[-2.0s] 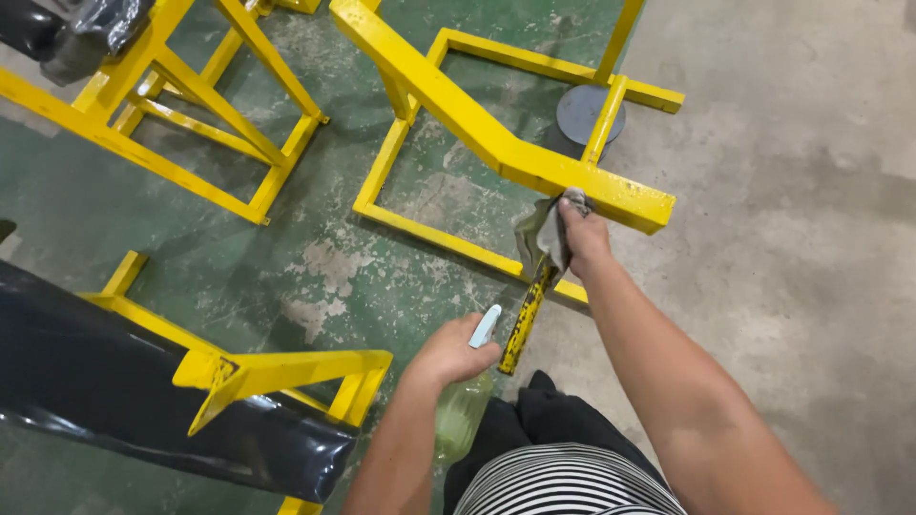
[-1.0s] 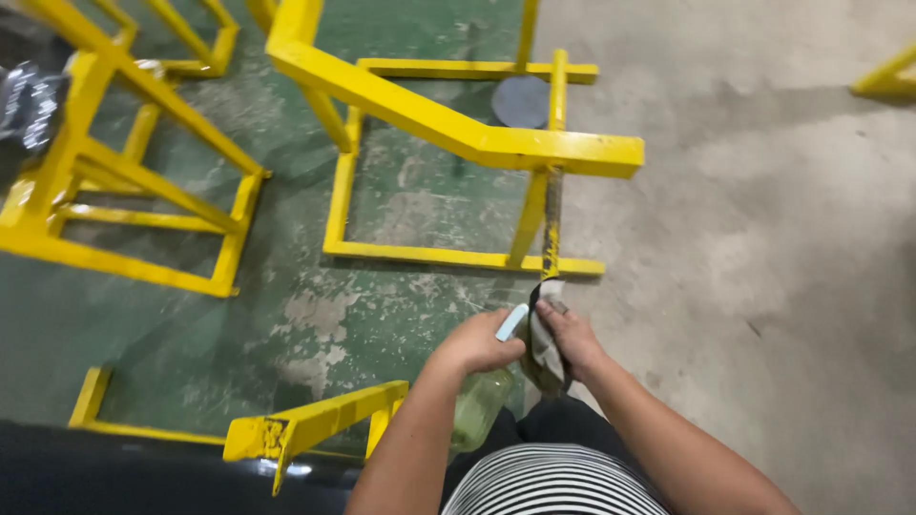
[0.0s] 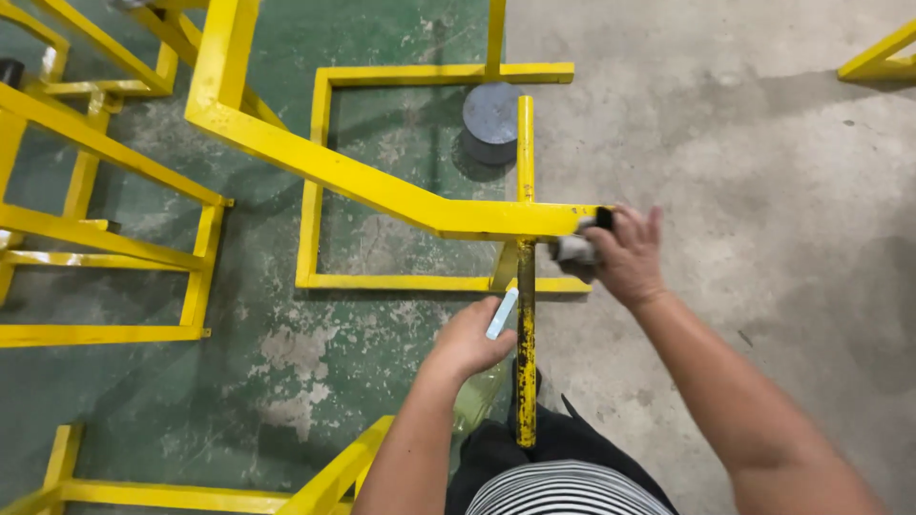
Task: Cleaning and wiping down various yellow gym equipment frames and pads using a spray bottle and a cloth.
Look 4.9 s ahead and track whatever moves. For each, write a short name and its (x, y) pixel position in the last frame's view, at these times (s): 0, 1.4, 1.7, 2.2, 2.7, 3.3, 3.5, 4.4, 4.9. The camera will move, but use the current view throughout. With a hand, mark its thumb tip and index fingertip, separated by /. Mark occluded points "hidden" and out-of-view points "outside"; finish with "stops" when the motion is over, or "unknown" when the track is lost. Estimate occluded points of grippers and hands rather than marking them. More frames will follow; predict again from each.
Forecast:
green spray bottle with light blue nozzle: (484, 379) (437, 368) (400, 367) (372, 367) (375, 364) (377, 355) (373, 337) (207, 292) (226, 279)
gray cleaning cloth: (580, 246) (497, 251) (450, 251) (455, 253) (460, 259) (422, 243) (451, 252) (235, 176) (418, 252)
left hand: (511, 335)/(499, 319) (462, 324)/(454, 304) (427, 325)/(420, 312) (405, 335)/(406, 312) (404, 323)/(409, 295) (403, 315)/(402, 300) (406, 302)/(404, 287) (235, 256)/(244, 242) (260, 251)/(279, 228)
right hand: (595, 250)/(586, 236) (506, 244)/(494, 226) (464, 251)/(436, 213) (469, 251)/(447, 207) (486, 259)/(465, 226) (427, 260)/(409, 197) (464, 268)/(437, 212) (254, 185)/(234, 132) (422, 268)/(434, 206)

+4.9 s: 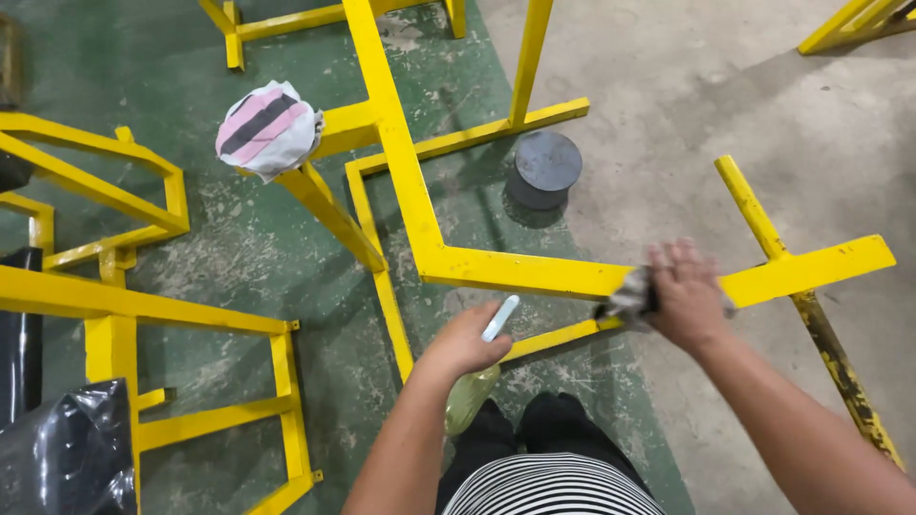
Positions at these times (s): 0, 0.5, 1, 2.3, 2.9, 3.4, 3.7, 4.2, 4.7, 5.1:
green spray bottle with light blue nozzle: (474, 382) (428, 413) (490, 410) (341, 388) (333, 372) (353, 384) (354, 379) (312, 428) outside outside
gray cleaning cloth: (640, 296) (421, 266) (637, 291) (415, 246) (398, 228) (391, 162) (404, 216) (319, 308) (133, 413) (109, 440)
left hand: (506, 342)/(500, 314) (450, 360)/(440, 345) (520, 362)/(509, 342) (371, 344)/(371, 320) (357, 330)/(358, 312) (371, 338)/(363, 319) (363, 328)/(352, 316) (295, 381)/(284, 380) (173, 504)/(160, 501) outside
right hand: (643, 310)/(650, 248) (438, 277)/(415, 224) (656, 304)/(654, 246) (411, 307)/(400, 267) (402, 285)/(401, 263) (388, 193)/(391, 185) (410, 253)/(412, 241) (338, 296)/(339, 290) (174, 422)/(142, 411) (165, 443)/(115, 442)

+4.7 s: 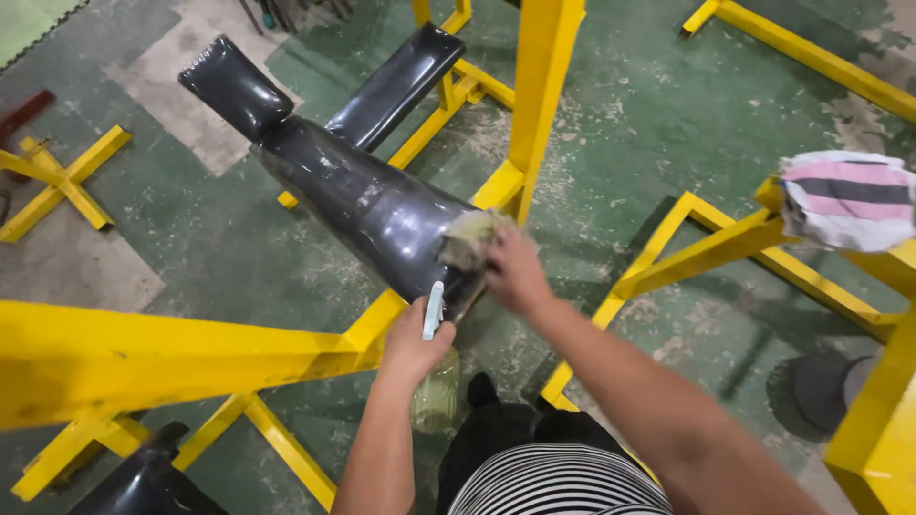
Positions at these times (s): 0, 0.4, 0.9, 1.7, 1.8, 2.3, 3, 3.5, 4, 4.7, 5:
green spray bottle with light blue nozzle: (435, 376) (399, 357) (443, 324) (649, 252) (680, 233) (807, 152) (826, 155) (832, 167) (824, 175) (838, 147) (869, 135)
gray cleaning cloth: (474, 239) (444, 237) (533, 271) outside outside outside outside outside outside outside outside
left hand: (447, 325)/(436, 308) (423, 307)/(414, 287) (479, 287)/(475, 273) (719, 246)/(728, 225) (748, 228)/(770, 202) (856, 187)/(909, 167) (850, 190)/(895, 193) (844, 185)/(890, 189) (847, 194)/(884, 197) (861, 165)/(903, 173) (880, 152)/outside
right hand: (482, 270)/(479, 244) (461, 274)/(448, 243) (550, 298)/(557, 264) (898, 321)/outside (909, 316)/outside (902, 338)/outside (897, 263)/outside (912, 259)/outside (895, 297)/outside outside outside

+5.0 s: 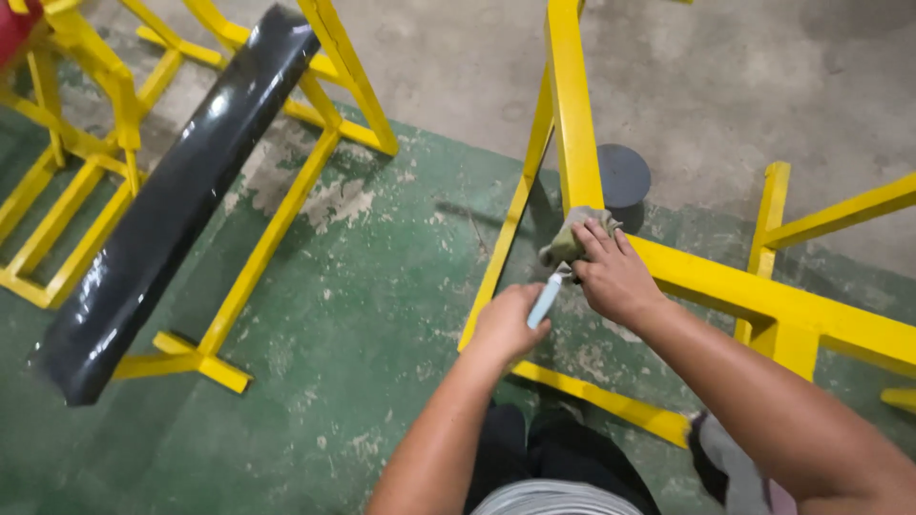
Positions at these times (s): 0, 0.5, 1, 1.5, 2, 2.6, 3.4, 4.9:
green spray bottle with light blue nozzle: (521, 329) (507, 311) (491, 301) (490, 266) (444, 234) (432, 214) (276, 123) outside
gray cleaning cloth: (577, 237) (562, 215) (550, 188) (570, 220) (534, 128) (522, 144) (378, 89) outside
left hand: (547, 326)/(544, 288) (532, 306)/(530, 270) (515, 288)/(511, 253) (516, 255)/(515, 231) (465, 230)/(477, 204) (453, 211)/(467, 185) (287, 94)/(284, 69) outside
right hand: (585, 281)/(582, 270) (546, 245)/(550, 234) (545, 219)/(546, 210) (545, 247)/(546, 240) (522, 156)/(524, 149) (525, 172)/(524, 162) (395, 80)/(385, 72) outside

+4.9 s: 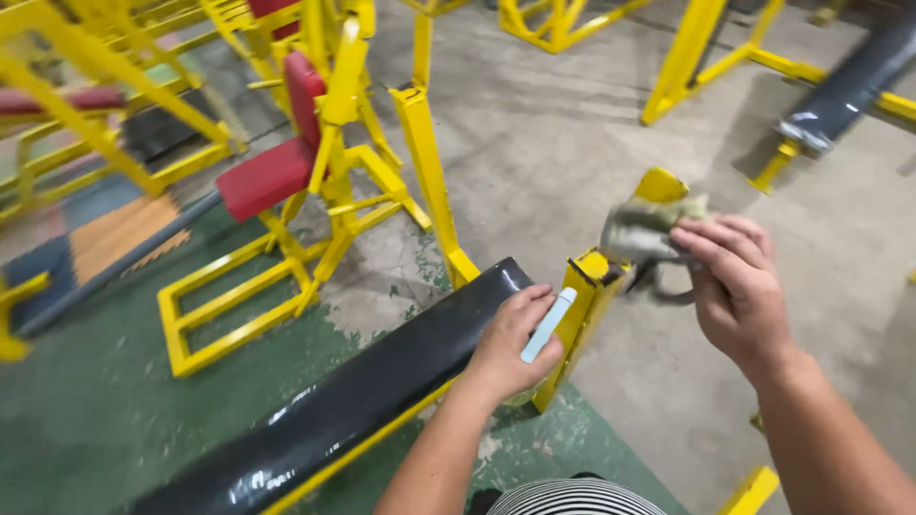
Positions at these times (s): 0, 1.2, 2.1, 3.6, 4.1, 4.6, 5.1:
green spray bottle with light blue nozzle: (530, 360) (446, 406) (388, 349) outside outside outside outside
gray cleaning cloth: (651, 240) (539, 206) (405, 186) outside outside outside outside
left hand: (557, 341)/(554, 299) (461, 362)/(448, 325) (399, 314)/(383, 278) outside outside outside outside
right hand: (687, 263)/(667, 239) (563, 243)/(535, 224) (421, 173)/(401, 165) (323, 510)/outside outside outside outside

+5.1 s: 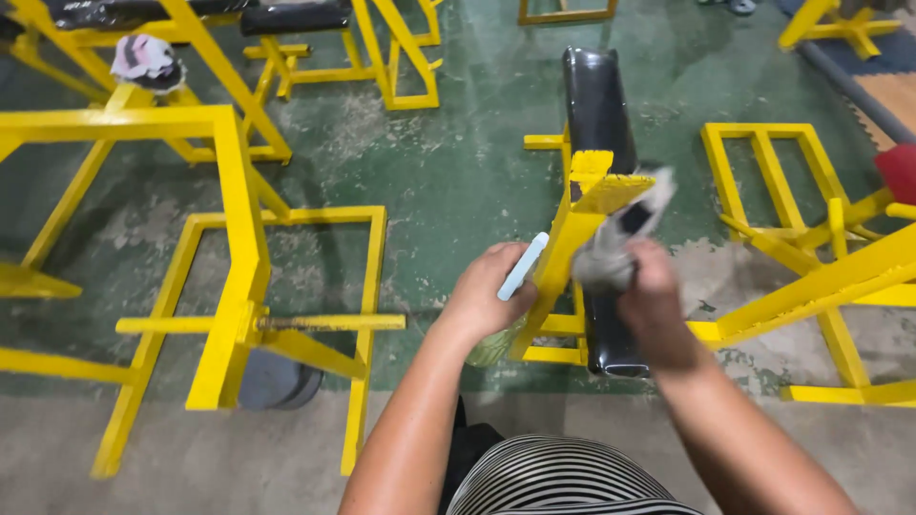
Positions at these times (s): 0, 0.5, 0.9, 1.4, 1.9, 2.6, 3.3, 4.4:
green spray bottle with light blue nozzle: (501, 318) (507, 330) (504, 332) (500, 333) (491, 323) (429, 349) (543, 387) (803, 308)
gray cleaning cloth: (623, 233) (605, 190) (593, 206) (610, 211) (575, 235) (543, 290) (705, 350) outside
left hand: (527, 289)/(533, 250) (535, 298)/(529, 258) (531, 299)/(528, 264) (532, 302)/(534, 272) (522, 301)/(526, 268) (458, 338)/(469, 311) (579, 382)/(585, 356) (841, 300)/(850, 270)
right hand: (633, 241)/(620, 236) (608, 192)/(601, 177) (578, 202)/(580, 200) (606, 202)/(599, 193) (559, 241)/(565, 241) (533, 292)/(548, 283) (736, 354)/(723, 326) outside

